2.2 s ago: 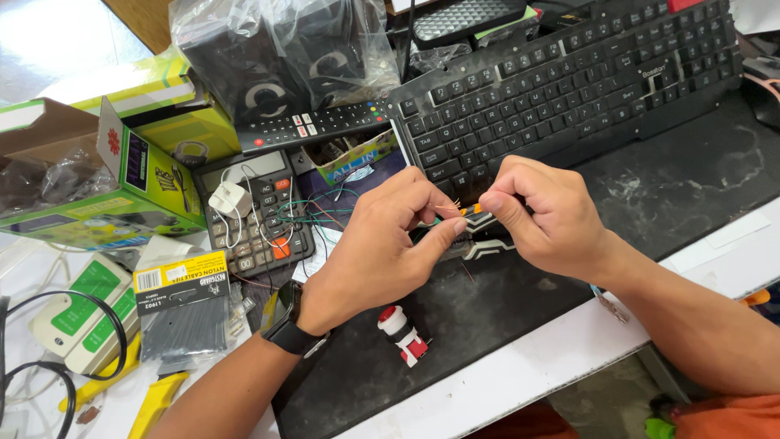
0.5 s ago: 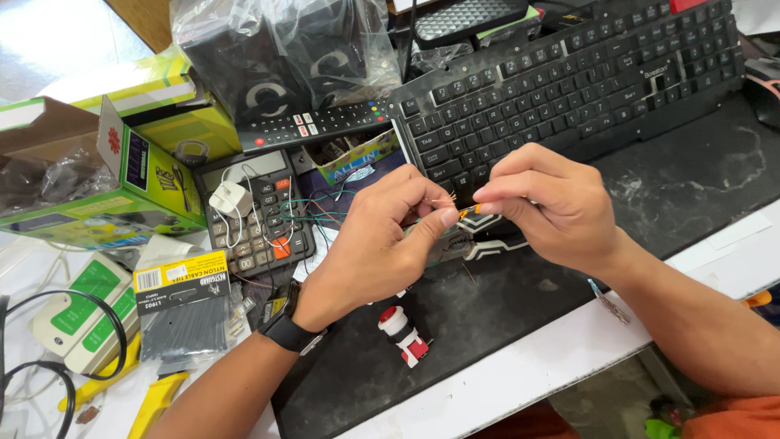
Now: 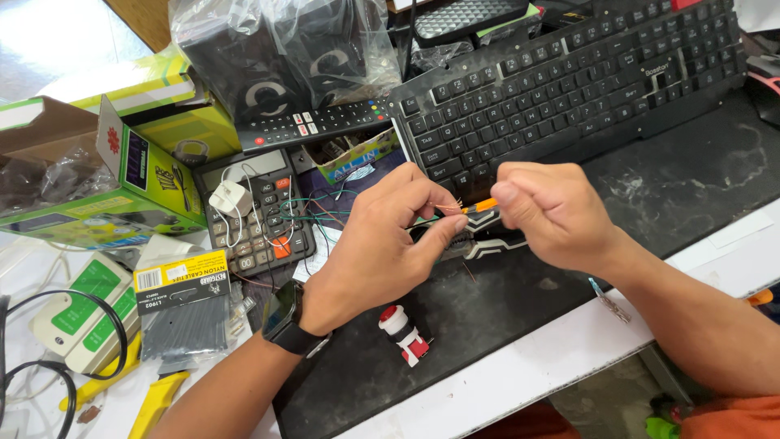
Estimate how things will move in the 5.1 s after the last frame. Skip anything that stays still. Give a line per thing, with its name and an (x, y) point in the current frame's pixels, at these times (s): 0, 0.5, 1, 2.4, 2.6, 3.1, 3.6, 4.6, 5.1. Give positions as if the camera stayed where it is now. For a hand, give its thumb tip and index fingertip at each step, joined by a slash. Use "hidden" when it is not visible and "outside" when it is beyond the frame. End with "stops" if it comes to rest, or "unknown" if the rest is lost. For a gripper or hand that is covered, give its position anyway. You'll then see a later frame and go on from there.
thin green, red and black wires: (331, 216) (328, 217) (348, 206) (343, 198) (333, 209) (327, 217) stops
left hand: (459, 224)/(450, 211) (449, 218)/(442, 212) (458, 225)/(453, 219) (436, 205)/(440, 208) (433, 208)/(437, 215) (453, 232)/(450, 224) (446, 223)/(447, 222) (439, 221)/(439, 218) (447, 231)/(440, 230)
right hand: (498, 189)/(515, 217) (482, 201)/(481, 191) (473, 236)/(473, 181) (478, 181)/(469, 154) (460, 217)/(443, 186) (470, 205)/(486, 210) (459, 233)/(446, 195) (455, 249)/(444, 186) (473, 192)/(493, 202)

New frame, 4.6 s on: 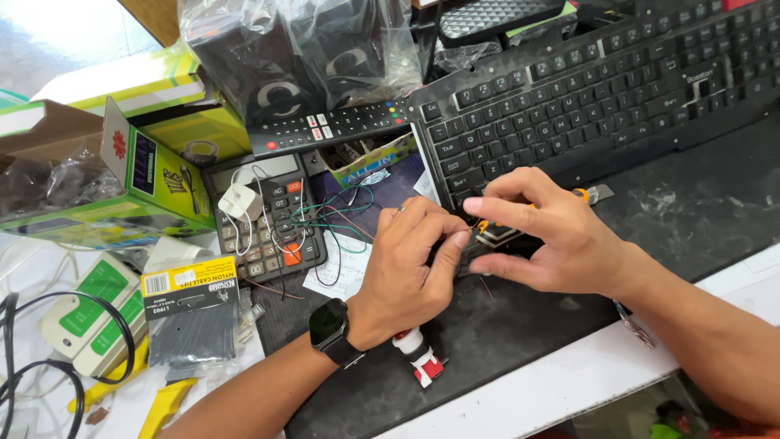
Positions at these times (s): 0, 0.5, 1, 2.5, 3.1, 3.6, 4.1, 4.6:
thin green, red and black wires: (341, 222) (345, 226) (343, 226) (343, 224) (343, 224) (341, 225) (319, 223) (367, 239)
left hand: (462, 238)/(462, 235) (469, 248)/(463, 247) (470, 249)/(463, 249) (478, 253)/(468, 256) (479, 248)/(467, 245) (476, 245)/(467, 242) (440, 199)/(429, 196) (376, 180)/(392, 178)
right hand: (478, 268)/(471, 203) (497, 205)/(518, 216) (493, 233)/(506, 235) (483, 242)/(511, 249) (511, 204)/(525, 220) (490, 252)/(482, 224) (484, 255)/(487, 241) (434, 309)/(387, 298)

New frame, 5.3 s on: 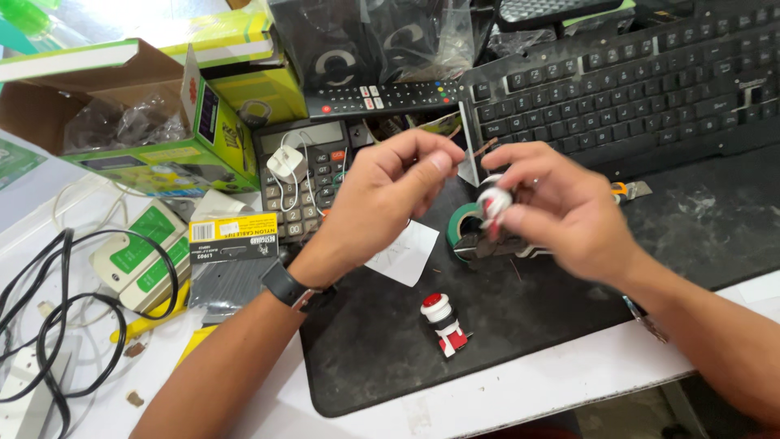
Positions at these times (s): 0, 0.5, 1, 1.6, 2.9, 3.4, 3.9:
thin green, red and black wires: (427, 195) (359, 177) (359, 179) (361, 177) (383, 200) (377, 194) (383, 197)
white and red arcade push button: (494, 205) (526, 181) (521, 188) (524, 180) (448, 192) stops
left hand: (443, 161)/(458, 162) (466, 193)/(472, 174) (441, 219)/(475, 190) (445, 212)/(467, 187) (498, 247)/(494, 234) (495, 232)/(486, 225) (504, 249)/(505, 235)
right hand: (509, 213)/(502, 187) (535, 193)/(515, 166) (531, 199)/(510, 178) (531, 193)/(526, 142) (532, 229)/(535, 242) (516, 225)/(523, 209) (534, 225)/(539, 246)

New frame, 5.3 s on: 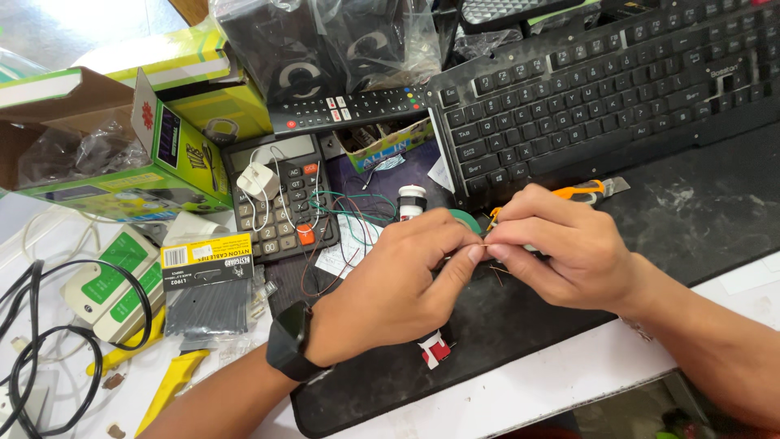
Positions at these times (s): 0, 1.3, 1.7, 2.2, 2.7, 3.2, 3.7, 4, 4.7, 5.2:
thin green, red and black wires: (353, 213) (361, 235) (370, 231) (499, 110) (515, 118) (536, 137) (538, 140) (537, 144) (536, 150) (535, 137)
white and red arcade push button: (412, 205) (412, 205) (419, 212) (606, 111) (611, 121) (578, 143) (582, 145) (580, 150) (591, 156) (593, 146)
left hand: (474, 255)/(474, 256) (381, 168)/(390, 155) (384, 165)/(393, 164) (513, 124)/(507, 108) (526, 133)/(522, 116) (538, 142)/(530, 126) (543, 145)/(530, 133) (544, 148)/(529, 135) (533, 151)/(525, 141) (533, 149)/(536, 131)
right hand: (491, 247)/(494, 235) (435, 219)/(390, 199) (423, 221)/(403, 206) (563, 139)/(563, 92) (582, 148)/(561, 117) (564, 168)/(543, 136) (564, 172)/(542, 137) (562, 173)/(540, 140) (571, 184)/(566, 156) (561, 172)/(570, 145)

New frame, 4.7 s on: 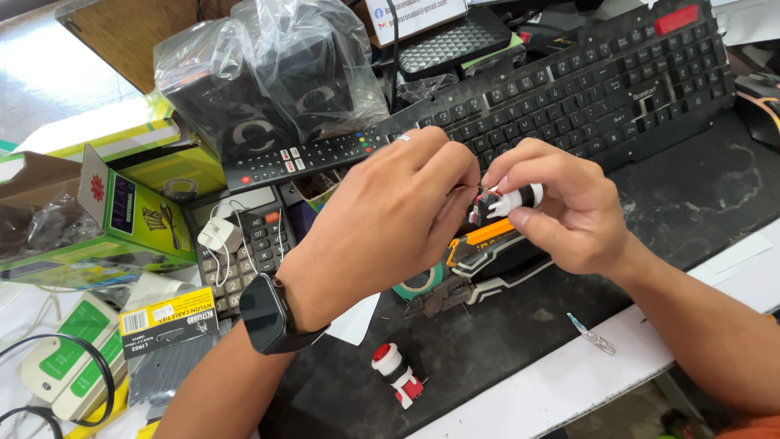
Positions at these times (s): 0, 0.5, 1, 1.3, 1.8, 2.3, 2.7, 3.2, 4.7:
thin green, red and black wires: (473, 190) (470, 179) (473, 184) (466, 203) (483, 205) (487, 220) (367, 199) (357, 198) (348, 211)
white and red arcade push button: (506, 202) (505, 195) (501, 201) (501, 206) (511, 217) (517, 223) (524, 224) (517, 211) (526, 232)
left hand: (471, 191)/(462, 183) (470, 190)/(470, 173) (467, 191)/(470, 177) (455, 213)/(502, 170) (458, 226)/(488, 189) (463, 232)/(460, 215) (485, 235)/(484, 231) (480, 209)/(487, 222) (482, 209)/(501, 192)
right hand: (518, 213)/(507, 189) (508, 203)/(509, 179) (511, 207)/(497, 173) (516, 211)/(499, 175) (542, 214)/(494, 205) (544, 217)/(497, 212) (523, 254)/(502, 228) (523, 223)/(497, 207) (523, 195)/(498, 205)

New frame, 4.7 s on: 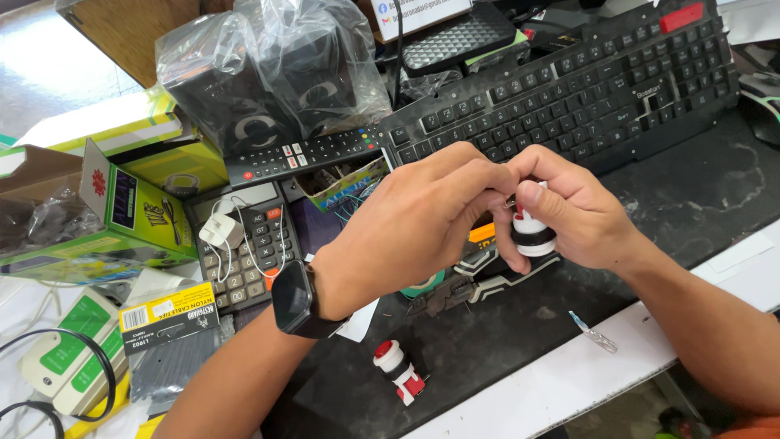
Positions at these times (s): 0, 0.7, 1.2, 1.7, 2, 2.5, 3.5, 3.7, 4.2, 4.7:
white and red arcade push button: (531, 227) (526, 229) (533, 226) (535, 221) (535, 220) (534, 218) (536, 217) (536, 215) (535, 211) (533, 202)
left hand: (488, 203)/(508, 186) (476, 210)/(498, 186) (501, 209)/(500, 178) (506, 208)/(514, 173) (510, 207)/(509, 183) (501, 215)/(517, 171) (506, 213)/(519, 186) (504, 211)/(516, 178) (505, 211)/(516, 185) (507, 221)/(501, 204)
right hand: (528, 190)/(503, 200) (512, 194)/(491, 206) (528, 186)/(497, 194) (537, 175)/(509, 185) (540, 175)/(519, 186) (534, 172)/(515, 174) (539, 176)/(524, 170) (539, 176)/(526, 170) (540, 176)/(531, 171) (523, 209)/(516, 188)

